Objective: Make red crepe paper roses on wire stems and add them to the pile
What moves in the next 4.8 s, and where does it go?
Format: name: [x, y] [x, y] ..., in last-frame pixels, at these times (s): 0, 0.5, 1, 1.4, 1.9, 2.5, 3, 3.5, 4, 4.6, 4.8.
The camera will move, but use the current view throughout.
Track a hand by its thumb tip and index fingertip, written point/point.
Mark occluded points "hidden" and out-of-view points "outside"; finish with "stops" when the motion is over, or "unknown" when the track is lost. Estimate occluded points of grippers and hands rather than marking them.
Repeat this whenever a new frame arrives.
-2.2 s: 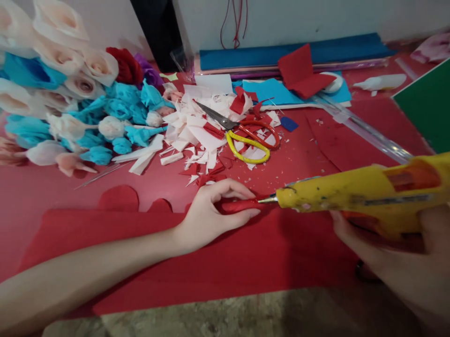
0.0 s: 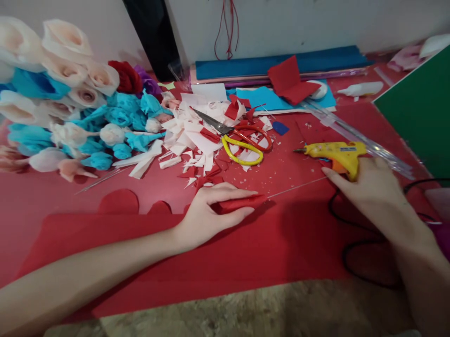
yellow hot glue gun: [341, 154] [355, 158] stops
red crepe paper rose on wire stem: [240, 203] [239, 201] [241, 220] [243, 240] [248, 241] [249, 251] [228, 221] [238, 221] [231, 194] [226, 176] [228, 184]
left hand: [251, 210]/[257, 196] [250, 206]/[258, 192] [259, 227]/[276, 208] [269, 263]/[301, 221] unknown
right hand: [325, 172]/[347, 170] [318, 185]/[326, 201] [267, 229]/[267, 208] [277, 238]/[283, 227] [283, 231]/[289, 220] [281, 232]/[282, 220] [266, 234]/[260, 223] [267, 226]/[261, 219] [262, 212]/[258, 195] [302, 145]/[299, 152] [276, 186]/[267, 170]

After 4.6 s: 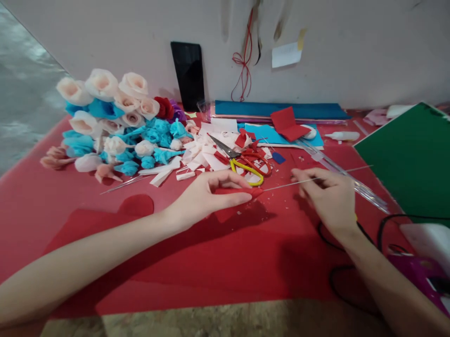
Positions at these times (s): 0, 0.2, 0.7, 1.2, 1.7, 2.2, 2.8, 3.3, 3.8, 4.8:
red crepe paper rose on wire stem: [236, 192] [238, 198] [235, 199] [230, 183] [236, 201] [245, 178] [226, 189] [177, 123] [203, 143] [229, 165]
left hand: [250, 197]/[246, 191] [254, 204]/[249, 196] [255, 207]/[253, 201] [246, 185]/[244, 182] [245, 204]/[249, 199] [253, 204]/[248, 159] [257, 207]/[264, 207] [209, 138]/[211, 154] [228, 163]/[221, 183] [246, 206]/[266, 197]
right hand: [293, 175]/[291, 180] [273, 203]/[268, 190] [293, 191]/[295, 194] [321, 165]/[321, 160] [270, 204]/[263, 202] [280, 201]/[276, 208] [260, 217]/[255, 224] [271, 199]/[264, 203] [272, 196]/[263, 179] [248, 217]/[242, 225]

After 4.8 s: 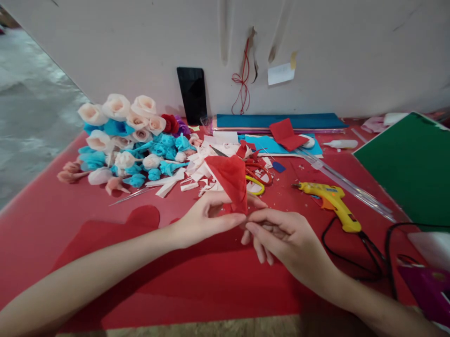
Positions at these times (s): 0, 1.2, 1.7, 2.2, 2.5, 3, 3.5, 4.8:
red crepe paper rose on wire stem: [230, 178] [260, 168] [306, 131] [276, 144] [188, 247] [268, 142] [231, 172] [264, 206]
left hand: [247, 217]/[265, 208] [243, 198]/[247, 202] [244, 194]/[243, 203] [222, 188]/[230, 179] [236, 205]/[243, 192] [231, 193]/[235, 193] [248, 198]/[247, 190] [252, 229]/[254, 204]
right hand: [249, 227]/[244, 236] [257, 219]/[258, 227] [284, 197]/[277, 208] [278, 198]/[271, 210] [248, 234]/[240, 244] [276, 177]/[274, 187] [253, 208]/[251, 218] [250, 221]/[251, 220]

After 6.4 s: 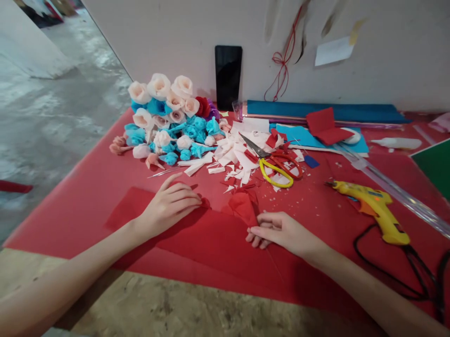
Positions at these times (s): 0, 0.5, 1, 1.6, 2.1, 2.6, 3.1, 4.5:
red crepe paper rose on wire stem: [243, 208] [243, 208] [243, 207] [243, 208] [243, 207] [247, 203] [320, 196] [412, 141]
red crepe paper petal: [179, 191] [179, 191] [179, 191] [178, 195] [178, 193] [176, 181] [295, 199] [284, 182]
left hand: [195, 203]/[201, 203] [176, 186]/[184, 174] [176, 188]/[182, 182] [173, 188]/[177, 188] [169, 188]/[174, 191] [166, 167]/[165, 165] [288, 175]/[290, 156] [268, 182]/[271, 185]
right hand: [248, 230]/[253, 236] [249, 229]/[254, 236] [248, 228]/[253, 237] [247, 229]/[252, 237] [248, 228]/[253, 237] [256, 227]/[256, 232] [291, 226]/[290, 215] [344, 184]/[353, 169]

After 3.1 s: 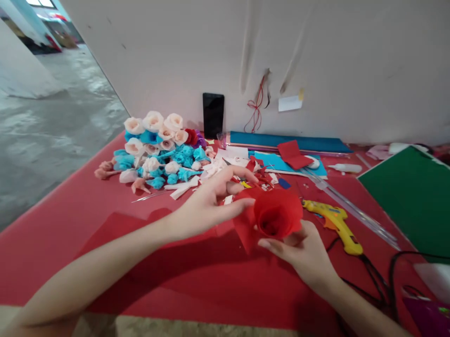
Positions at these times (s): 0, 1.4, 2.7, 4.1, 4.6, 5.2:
red crepe paper rose on wire stem: [277, 214] [324, 175] [259, 202] [263, 217] [265, 216] [265, 221]
red crepe paper petal: [246, 217] [252, 203] [247, 208] [241, 216] [236, 225] [235, 226]
left hand: [251, 199]/[253, 184] [245, 203]/[248, 205] [252, 221]/[257, 213] [259, 227]/[257, 232] [258, 225]/[257, 227] [258, 229]/[250, 229]
right hand: [257, 240]/[257, 231] [293, 204]/[296, 193] [263, 231]/[265, 246] [269, 235]/[262, 256] [271, 227]/[263, 247] [279, 228]/[269, 264]

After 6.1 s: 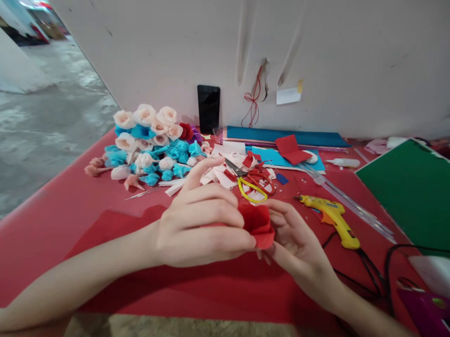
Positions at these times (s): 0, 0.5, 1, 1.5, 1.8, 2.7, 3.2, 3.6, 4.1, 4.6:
red crepe paper rose on wire stem: [257, 222] [255, 218] [257, 215] [258, 218] [263, 218] [267, 217] [269, 227] [267, 240] [264, 214] [254, 241]
red crepe paper petal: [229, 225] [227, 214] [228, 220] [228, 219] [228, 215] [225, 214] [236, 221] [237, 231] [232, 216] [230, 219]
left hand: [256, 231]/[249, 242] [257, 222]/[252, 222] [257, 216]/[261, 206] [255, 216]/[260, 205] [253, 212]/[260, 206] [237, 202]/[258, 193] [261, 247]/[272, 187] [263, 271]/[282, 195] [257, 237]/[270, 181] [246, 205]/[261, 211]
right hand: [262, 237]/[259, 208] [262, 230]/[258, 212] [266, 224]/[261, 203] [261, 233]/[257, 205] [267, 230]/[258, 202] [270, 221]/[257, 207] [278, 231]/[254, 235] [276, 240]/[248, 238] [264, 235]/[257, 212] [274, 236]/[262, 233]

